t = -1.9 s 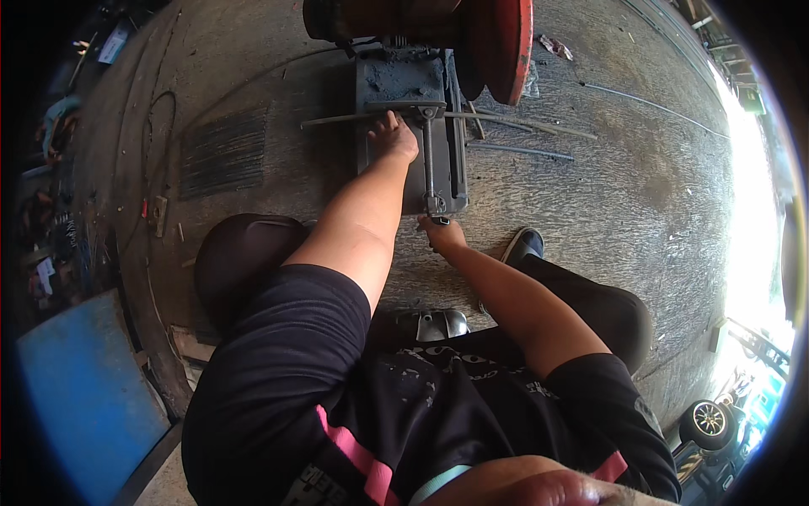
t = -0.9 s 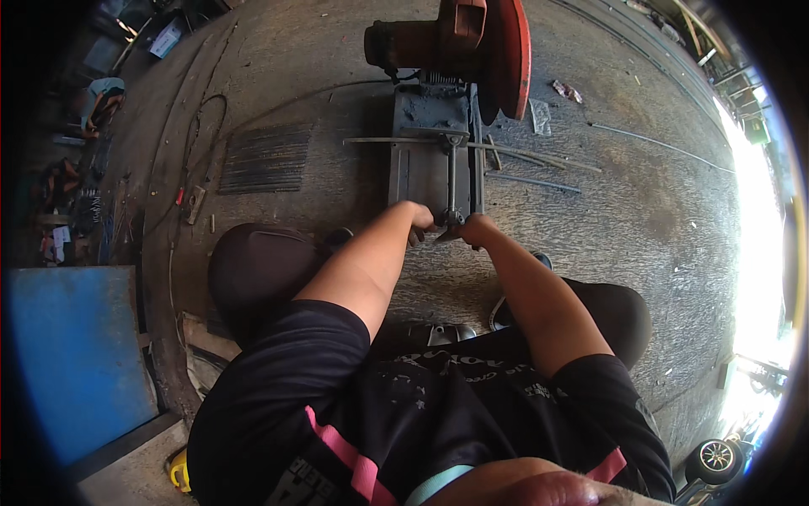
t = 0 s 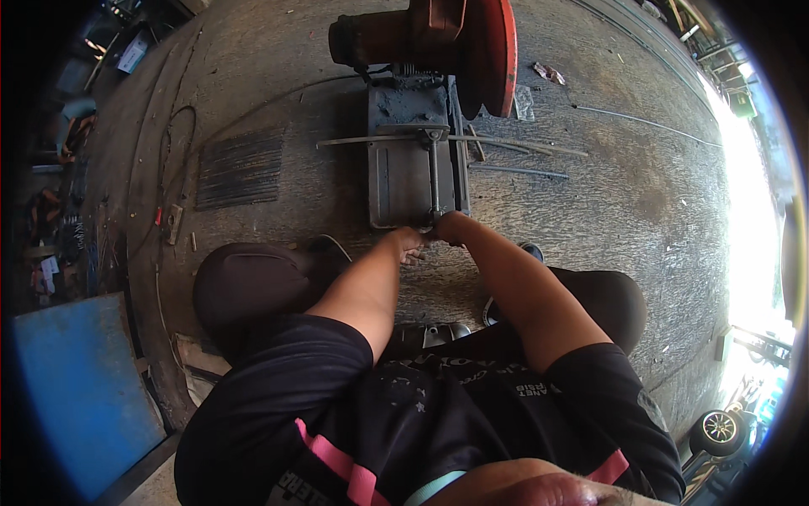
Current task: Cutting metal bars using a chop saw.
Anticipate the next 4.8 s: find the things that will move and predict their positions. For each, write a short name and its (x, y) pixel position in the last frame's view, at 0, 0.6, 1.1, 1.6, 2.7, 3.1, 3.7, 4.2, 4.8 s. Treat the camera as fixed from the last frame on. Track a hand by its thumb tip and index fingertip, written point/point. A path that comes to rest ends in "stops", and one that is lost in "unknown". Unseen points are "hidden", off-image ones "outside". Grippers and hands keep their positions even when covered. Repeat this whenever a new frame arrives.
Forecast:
red chop saw head: (437, 40) (437, 40) (437, 40) (445, 33) (439, 89) (437, 111) (438, 122) (439, 119) (430, 117)
vise screw crank handle: (431, 234) (439, 233) (444, 247) stops
left hand: (437, 235)/(429, 245) (444, 237)/(426, 245) (450, 205)/(434, 203) outside (464, 87)/(413, 45) (456, 141)/(406, 96) (453, 167)/(416, 127) (456, 169)/(424, 132) (449, 171)/(417, 131)
right hand: (438, 245)/(433, 237) (445, 245)/(448, 236) (452, 211)/(464, 215) (517, 2)/(542, 3) (483, 109)/(509, 83) (478, 147)/(496, 121) (488, 107)/(506, 92) (465, 108)/(498, 97) (475, 113)/(488, 109)

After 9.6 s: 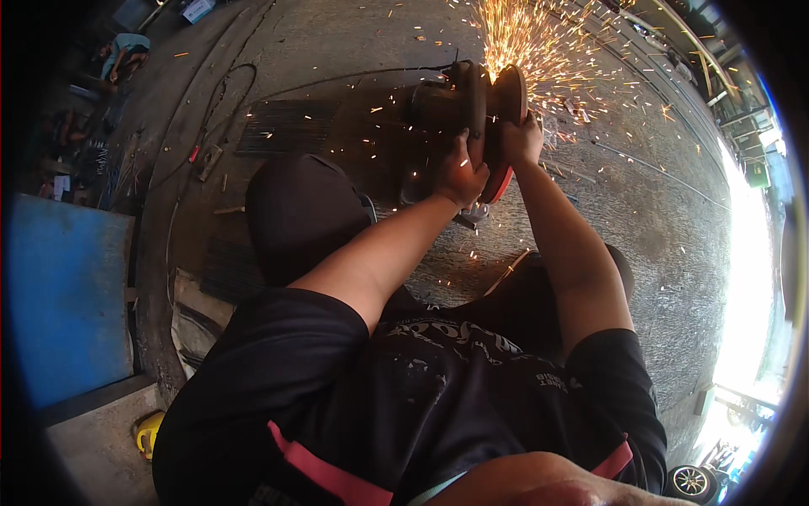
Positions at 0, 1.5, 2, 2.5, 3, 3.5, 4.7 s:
red chop saw head: (475, 115) (473, 126) (476, 126) (482, 121) (498, 79) (498, 59) (498, 54)
left hand: (483, 166)/(464, 132) (474, 200)/(456, 195) (468, 216)/(447, 210) (485, 191)/(463, 185) (502, 62)/(508, 76) (464, 60)/(472, 71) (450, 239)/(449, 236)
right hand: (508, 123)/(521, 117) (512, 123)/(521, 120) (522, 128)/(523, 127) (532, 110)/(531, 106) (538, 91)/(545, 79) (542, 87)/(547, 66) (463, 229)/(473, 232)

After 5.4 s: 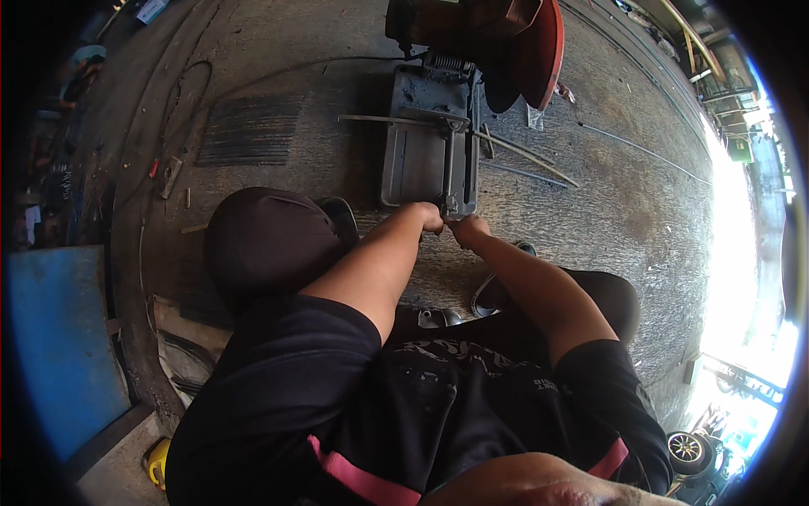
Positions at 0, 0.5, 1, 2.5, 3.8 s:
left hand: (439, 234)/(431, 228) (438, 274)/(451, 249) (445, 269)/(441, 257) (426, 283)/(429, 261) (431, 267)/(438, 242)
right hand: (442, 219)/(463, 228) (474, 240)/(482, 242) (473, 239)/(481, 239) (467, 235)/(472, 233) (464, 235)/(471, 231)

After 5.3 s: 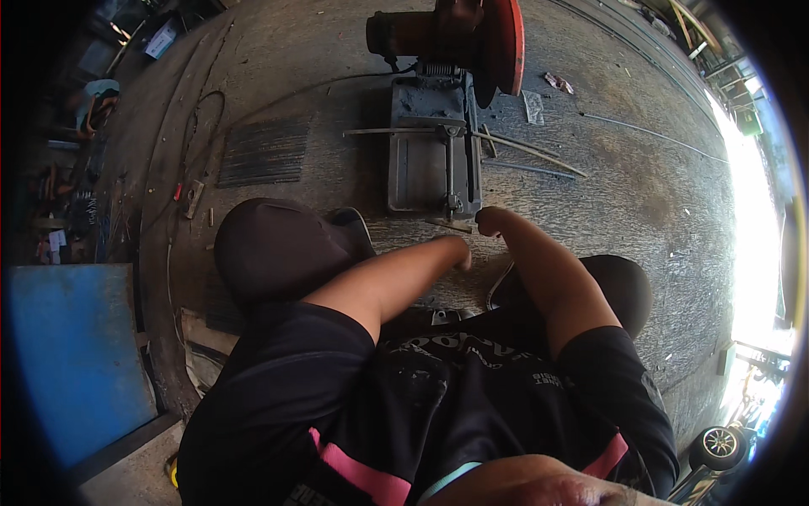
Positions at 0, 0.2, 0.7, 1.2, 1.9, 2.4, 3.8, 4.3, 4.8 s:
steel bar: (408, 130) (408, 130) (408, 130) (408, 130) (408, 130) (408, 130) (408, 130) (399, 125) (349, 96)
left hand: (454, 269)/(452, 255) (438, 275)/(441, 264) (443, 261)/(445, 242) (450, 255)/(456, 222) (450, 257)/(446, 215) (456, 260)/(452, 246) (387, 159)/(383, 171) (370, 128)/(373, 134) (330, 79)/(327, 86)
right hand: (487, 230)/(484, 229) (482, 228)/(483, 230) (482, 231)/(485, 230) (480, 232)/(485, 231) (481, 230)/(486, 229) (478, 228)/(486, 229) (416, 157)/(411, 158) (416, 168)/(411, 166) (390, 141)/(385, 140)

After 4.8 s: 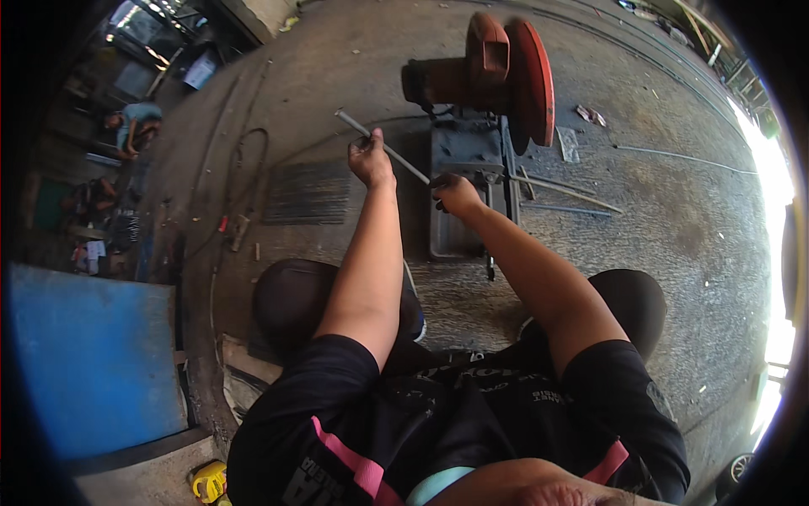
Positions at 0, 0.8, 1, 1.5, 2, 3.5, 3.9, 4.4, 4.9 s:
steel bar: (394, 154) (470, 151) (512, 172) (494, 173) (478, 186) (576, 206) (563, 214) stops
left hand: (374, 129)/(372, 136) (470, 114)/(485, 116) (519, 159)/(519, 151) (478, 78)/(478, 90) (466, 92)/(466, 103) (484, 21)/(497, 36) (476, 12)/(483, 21) (478, 17)/(487, 23) (481, 17)/(489, 26)
right hand: (433, 192)/(429, 190) (468, 184)/(470, 178) (498, 200)/(494, 191) (494, 141)/(469, 155) (480, 160)/(466, 172) (562, 198)/(554, 201) (541, 199)/(532, 207) (536, 202)/(529, 211) (532, 203)/(530, 211)

